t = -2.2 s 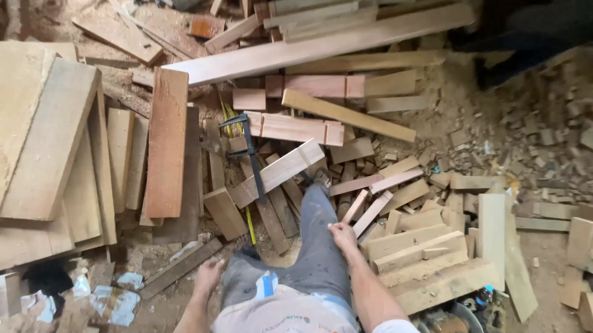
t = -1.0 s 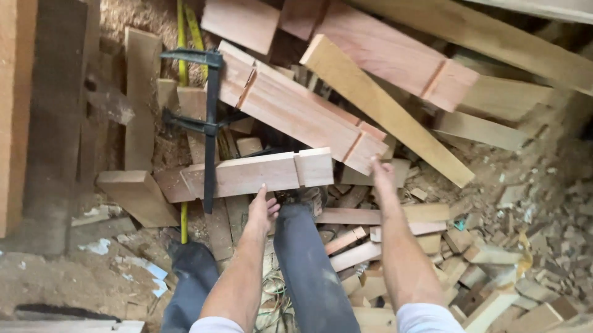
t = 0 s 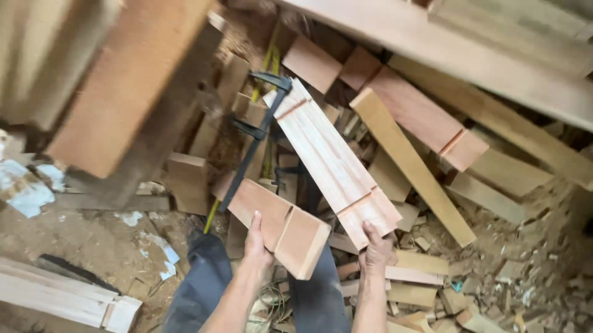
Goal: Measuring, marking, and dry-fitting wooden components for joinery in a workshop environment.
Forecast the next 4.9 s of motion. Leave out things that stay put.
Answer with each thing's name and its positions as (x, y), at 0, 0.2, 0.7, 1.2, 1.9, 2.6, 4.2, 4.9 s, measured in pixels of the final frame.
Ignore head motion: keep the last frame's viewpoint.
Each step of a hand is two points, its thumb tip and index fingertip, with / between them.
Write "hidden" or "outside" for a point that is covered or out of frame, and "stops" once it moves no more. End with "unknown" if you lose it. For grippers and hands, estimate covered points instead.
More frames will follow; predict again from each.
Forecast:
pale grooved wooden board: (271, 222) (262, 242) (195, 257) outside outside outside hidden hidden
stacked pair of grooved boards: (332, 162) (335, 166) (152, 203) outside outside outside hidden hidden
left hand: (257, 212)/(268, 215) (243, 230)/(262, 234) (182, 271)/(195, 259) outside outside outside outside (145, 251)/(141, 236)
right hand: (365, 224)/(384, 218) (364, 211)/(393, 202) unknown

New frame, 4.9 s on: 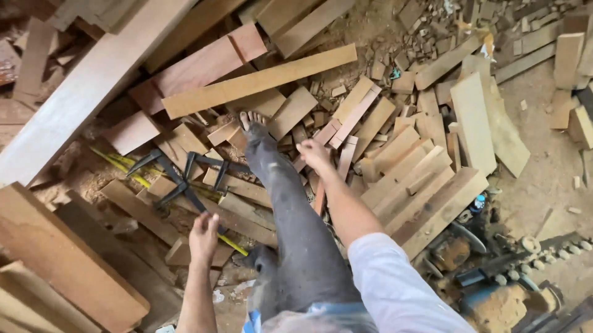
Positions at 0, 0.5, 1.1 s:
reddish grooved wooden board: (199, 68) (199, 68) (286, 87)
long yellowish plank: (259, 81) (312, 86) (330, 86)
left hand: (215, 218)/(209, 217) (271, 226)/(267, 234) (302, 178)/(298, 179)
right hand: (299, 147)/(300, 147) (321, 79)/(330, 79) (346, 58)/(349, 54)

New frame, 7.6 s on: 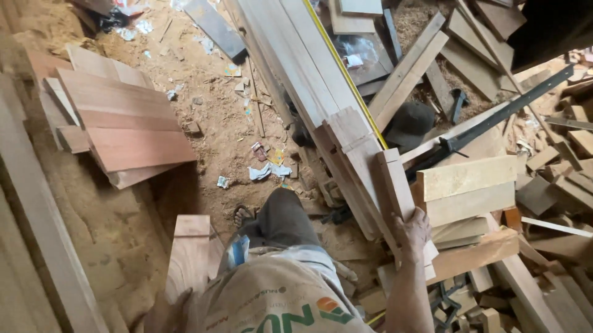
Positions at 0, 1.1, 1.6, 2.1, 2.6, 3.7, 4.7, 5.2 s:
reddish grooved wooden board: (189, 264) (275, 129) (296, 71) (297, 88) (292, 86) (283, 64) (301, 71) (298, 74)
short pencil-marked wooden bar: (400, 199) (404, 256) stops
left hand: (188, 291)/(169, 297) (279, 131)/(271, 114) (289, 83)/(298, 62) (257, 2)/outside (255, 10)/(247, 15) outside (287, 11)/(263, 1) (314, 48)/(283, 41)
right hand: (396, 215)/(417, 209) (337, 146)/(370, 146) (330, 126)/(351, 129) (347, 140)/(345, 152) (336, 147)/(336, 153) (315, 139)/(335, 142) (348, 153)/(339, 150) (345, 148)/(331, 155)

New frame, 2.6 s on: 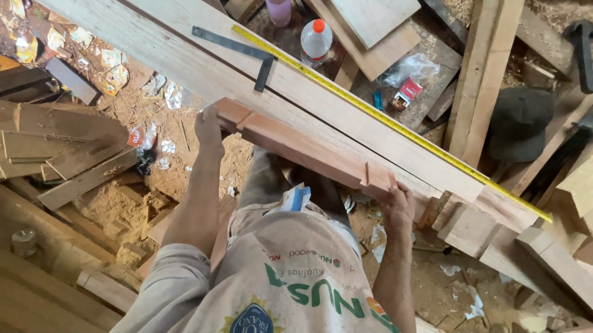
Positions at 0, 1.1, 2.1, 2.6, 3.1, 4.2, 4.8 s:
reddish grooved wooden board: (304, 150) (283, 156) (303, 139) (302, 139) (289, 140) (268, 153) (256, 162)
left hand: (214, 104)/(211, 108) (168, 112)/(186, 101) (241, 90)/(213, 94) (299, 120)/(262, 120) (271, 128)/(263, 129) (196, 135)/(226, 125) (184, 144)/(214, 126)
right hand: (393, 185)/(396, 182) (366, 201)/(389, 187) (411, 187)/(398, 181) (404, 178)/(391, 183) (379, 192)/(381, 185) (351, 208)/(368, 195) (328, 227)/(342, 208)

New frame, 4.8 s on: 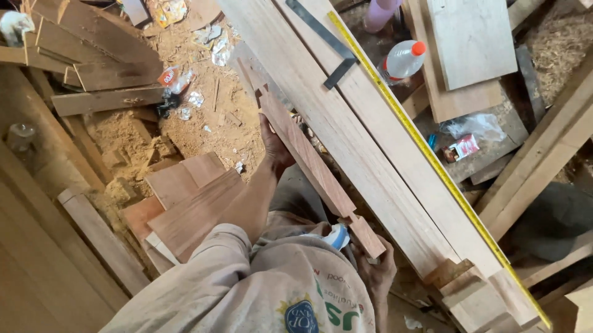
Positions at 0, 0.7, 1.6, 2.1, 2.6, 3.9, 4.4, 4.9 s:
pale grooved wooden board: (486, 314) (486, 314) (486, 314) (486, 314) (486, 314) (486, 314) outside outside
reddish grooved wooden board: (310, 159) (295, 135) (329, 115) (346, 130) (343, 149) (324, 152) stops
short pencil-marked wooden bar: outside outside outside outside outside outside outside (473, 266)
left hand: (260, 114)/(286, 108) (270, 107)/(278, 111) (331, 86)/(287, 83) (314, 83)/(288, 38) (301, 94)/(292, 51) (459, 324)/(502, 322) outside/(486, 327) (428, 231)/(447, 213)
right hand: (356, 250)/(375, 239) (351, 217)/(353, 213) (401, 191)/(392, 200) (412, 208)/(407, 210) (393, 216)/(393, 212) (376, 294)/(370, 285) outside/(419, 327) (429, 324)/(417, 320)

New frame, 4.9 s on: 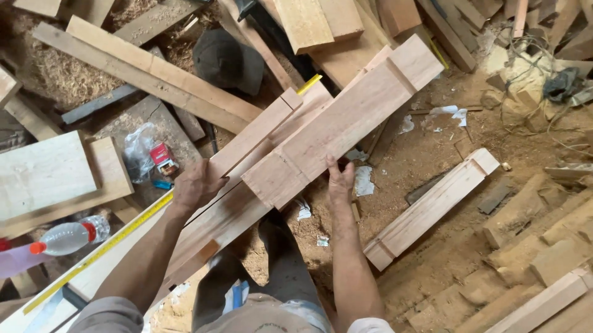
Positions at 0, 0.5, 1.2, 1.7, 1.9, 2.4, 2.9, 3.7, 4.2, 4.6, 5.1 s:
pale grooved wooden board: (343, 120) (346, 121) (329, 151) (298, 160) (275, 164) (125, 194) outside outside outside outside outside
short pencil-marked wooden bar: (248, 139) (238, 152) (224, 157) stops
left hand: (228, 180)/(210, 162) (228, 183)/(212, 156) (310, 228)/(296, 182) (293, 235)/(292, 195) (278, 236)/(282, 207) (91, 203)/(144, 191) outside outside outside outside outside
right hand: (330, 162)/(339, 163) (334, 161)/(342, 159) (333, 185)/(325, 191) (309, 165)/(294, 162) (286, 174)/(296, 169) (202, 197)/(198, 188) (197, 250)/(199, 237) outside outside outside outside

